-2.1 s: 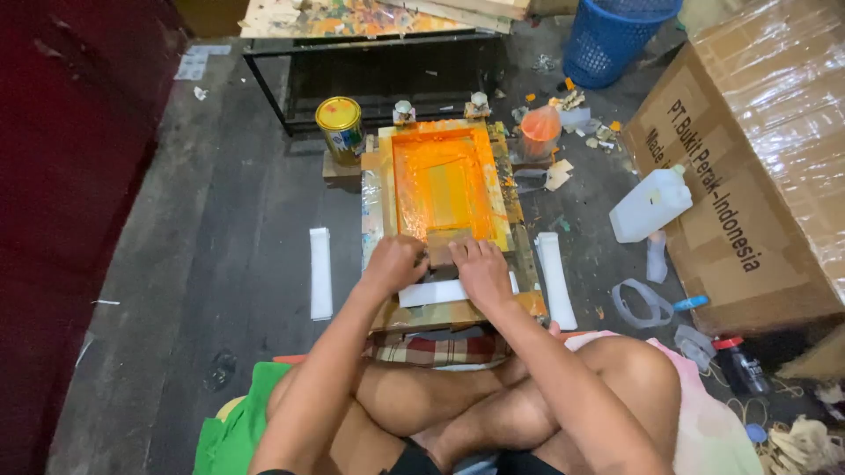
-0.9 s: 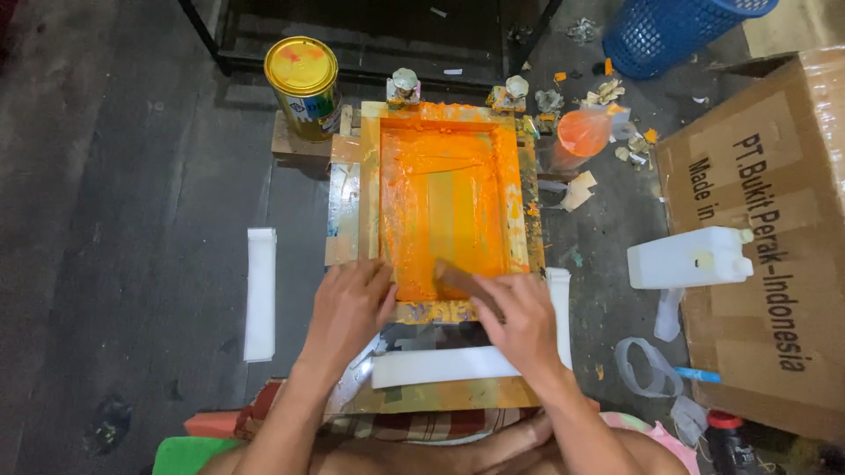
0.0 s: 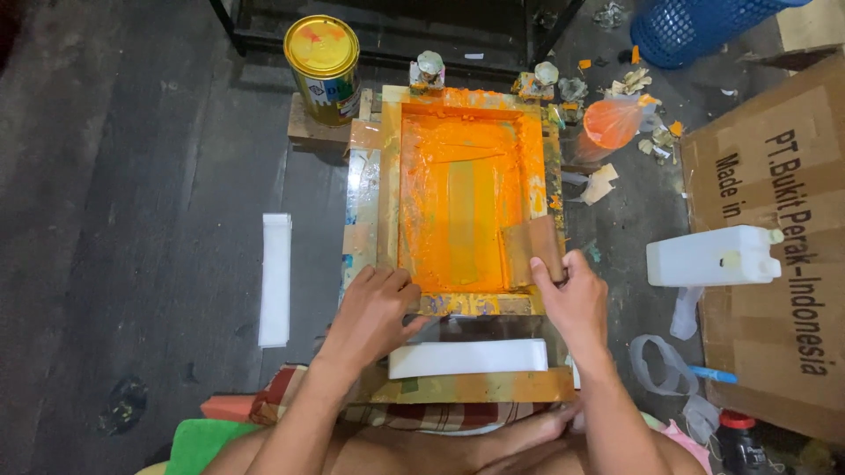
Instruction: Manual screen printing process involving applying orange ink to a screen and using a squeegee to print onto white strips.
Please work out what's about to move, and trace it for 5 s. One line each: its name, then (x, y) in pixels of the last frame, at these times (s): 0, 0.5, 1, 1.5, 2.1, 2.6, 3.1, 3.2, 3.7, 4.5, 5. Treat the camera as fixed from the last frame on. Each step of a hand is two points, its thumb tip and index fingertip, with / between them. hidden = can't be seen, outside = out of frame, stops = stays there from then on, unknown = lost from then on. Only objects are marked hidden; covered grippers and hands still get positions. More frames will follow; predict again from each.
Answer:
translucent white strip: hidden hidden hidden hidden (450, 345) (443, 456) (359, 378) (336, 333) (286, 258) (280, 248) (270, 254)
left hand: (421, 313)/(416, 293) (413, 309)/(414, 289) (415, 299)/(408, 291) (423, 306)/(411, 292) (426, 308)/(414, 291) (416, 292)/(415, 286) (329, 342)/(365, 332) (321, 319)/(341, 303) (288, 293)/(288, 286) (287, 288)/(264, 277) (278, 275)/(256, 263)
right hand: (535, 265)/(558, 281) (542, 266)/(556, 280) (557, 261)/(589, 252) (467, 330)/(469, 331) (481, 383)/(470, 370) outside (395, 401)/(374, 403) (361, 338)/(344, 336) (290, 229)/(284, 227) (284, 215)/(280, 198) (344, 243)/(340, 218)

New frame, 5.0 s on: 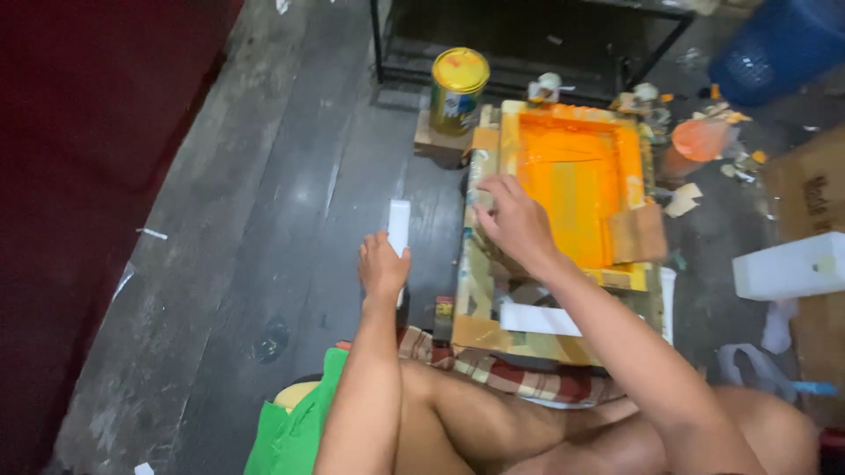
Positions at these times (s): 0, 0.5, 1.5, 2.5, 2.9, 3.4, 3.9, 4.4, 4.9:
translucent white strip: hidden hidden hidden hidden hidden (578, 329) (580, 328) (574, 327) (625, 318)
left hand: (404, 250)/(386, 240) (529, 328)/(523, 302) (522, 341)/(525, 310) (516, 341)/(522, 310) stops
right hand: (479, 214)/(480, 192) (658, 348)/(649, 325) (639, 354)/(639, 322) (647, 341)/(642, 331) (657, 339)/(652, 335) (655, 343)/(649, 336) (661, 338)/(657, 328) (652, 337)/(648, 331) (715, 330)/(710, 319)

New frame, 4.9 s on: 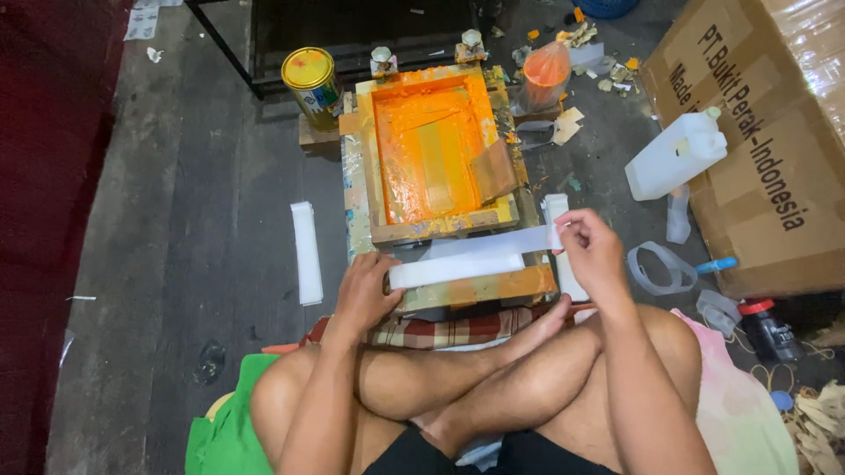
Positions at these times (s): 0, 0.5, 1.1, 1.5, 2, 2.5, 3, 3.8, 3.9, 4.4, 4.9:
wooden printing screen with orange ink: (434, 153) (434, 153) (434, 153) (432, 154) (422, 138) (419, 143) (425, 141) (424, 145) stops
translucent white strip: (491, 245) (476, 248) (472, 264) (470, 266) (443, 246) (437, 236) hidden hidden hidden hidden hidden
left hand: (400, 292)/(398, 266) (401, 289)/(398, 263) (399, 291)/(396, 267) (406, 248)/(403, 221) (399, 219)/(391, 200) (400, 231)/(393, 213) (400, 234)/(396, 215) (399, 238)/(396, 218) stops
right hand: (566, 233)/(558, 223) (554, 249)/(552, 244) (526, 290)/(521, 289) (516, 295)/(511, 296) (473, 274)/(469, 275) (445, 244)/(444, 248) (444, 241)/(445, 245) (440, 240)/(446, 250) (439, 240)/(444, 247) stops

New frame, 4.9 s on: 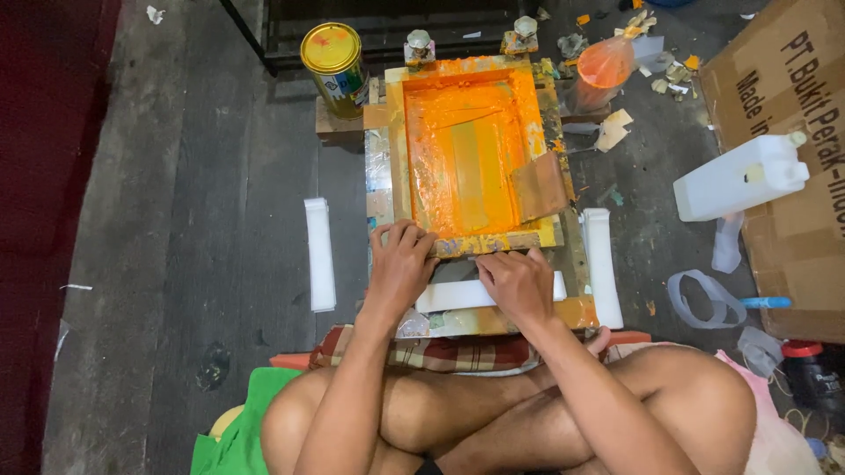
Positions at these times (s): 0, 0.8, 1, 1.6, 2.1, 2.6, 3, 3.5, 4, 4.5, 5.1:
wooden squeegee: (537, 187) (532, 184) (513, 175) (465, 148) (462, 127) (471, 196) (477, 225) (479, 234) stops
left hand: (436, 258)/(435, 238) (426, 240)/(422, 225) (424, 228)/(421, 217) (462, 148)/(462, 125) (451, 125)/(455, 116) (452, 199)/(457, 199) (456, 234)/(452, 227) (473, 246)/(474, 241) (482, 257)/(479, 232) (485, 258)/(475, 231) (469, 249)/(476, 226)
right hand: (480, 260)/(481, 266) (526, 193)/(553, 166) (511, 194)/(525, 182) (475, 146)/(458, 133) (477, 117)/(462, 117) (496, 199)/(475, 194) (496, 241)/(482, 218) (505, 256)/(489, 248) (495, 255)/(483, 236) (494, 250)/(480, 235) (499, 240)/(483, 228)

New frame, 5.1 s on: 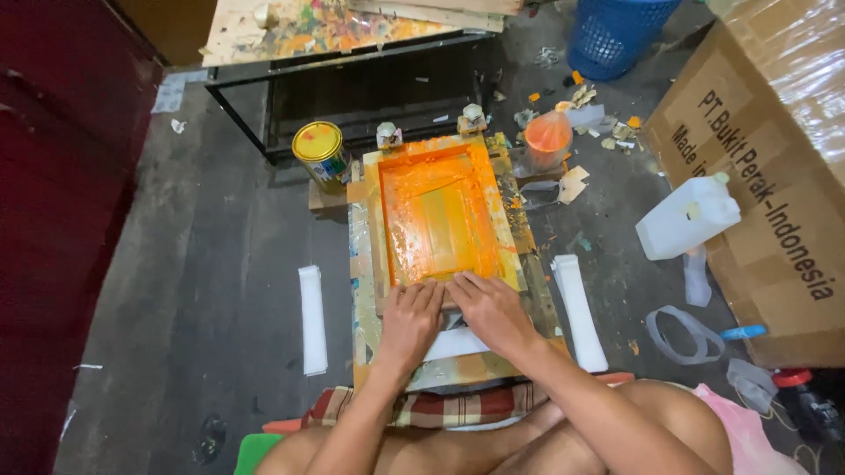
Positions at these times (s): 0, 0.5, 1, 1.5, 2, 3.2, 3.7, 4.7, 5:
wooden squeegee: (445, 288) (431, 231) (424, 199) (434, 234) (446, 282) (447, 284) (449, 282) (445, 281) (435, 227)
left hand: (440, 304)/(443, 283) (423, 239)/(426, 221) (413, 200)/(416, 186) (426, 239)/(425, 234) (432, 294)/(434, 286) (449, 314)/(445, 291) (450, 312)/(446, 290) (435, 285)/(442, 271) (424, 231)/(429, 217)
right hand: (462, 293)/(447, 284) (441, 228)/(432, 223) (431, 195)/(427, 195) (450, 230)/(446, 241) (468, 286)/(453, 270) (466, 302)/(449, 287) (468, 302)/(450, 286) (464, 283)/(451, 267) (455, 230)/(435, 211)

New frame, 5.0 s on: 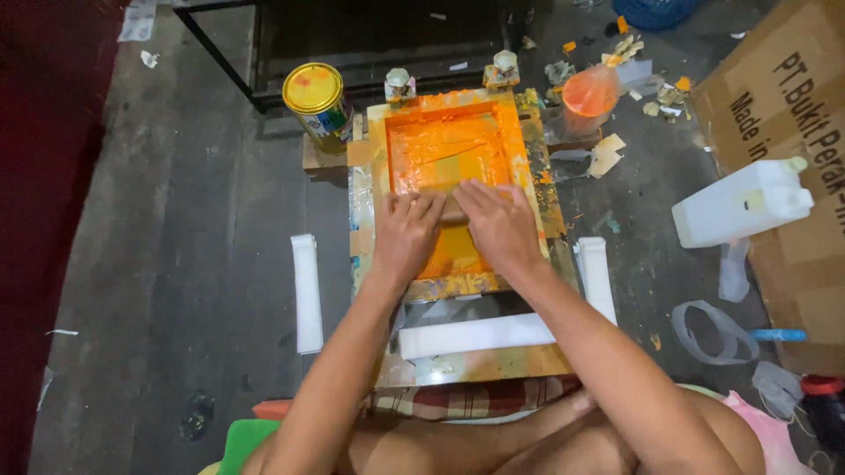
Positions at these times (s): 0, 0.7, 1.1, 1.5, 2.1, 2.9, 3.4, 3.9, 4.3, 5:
wooden squeegee: (452, 207) (442, 179) (456, 240) (459, 265) (463, 273) (466, 268) (466, 268) (464, 267) (464, 281) (450, 203)
left hand: (439, 212)/(445, 195) (429, 181)/(436, 169) (439, 249)/(444, 241) (441, 273)/(442, 267) (461, 302)/(459, 280) (466, 302)/(461, 272) (466, 306)/(461, 274) (459, 299)/(462, 274) (454, 300)/(462, 274) (437, 207)/(444, 192)
right hand: (474, 211)/(451, 188) (465, 176)/(448, 168) (485, 244)/(465, 231) (494, 275)/(472, 264) (485, 299)/(467, 276) (490, 298)/(470, 275) (488, 298)/(469, 274) (482, 299)/(468, 273) (482, 297)/(465, 273) (472, 210)/(453, 190)

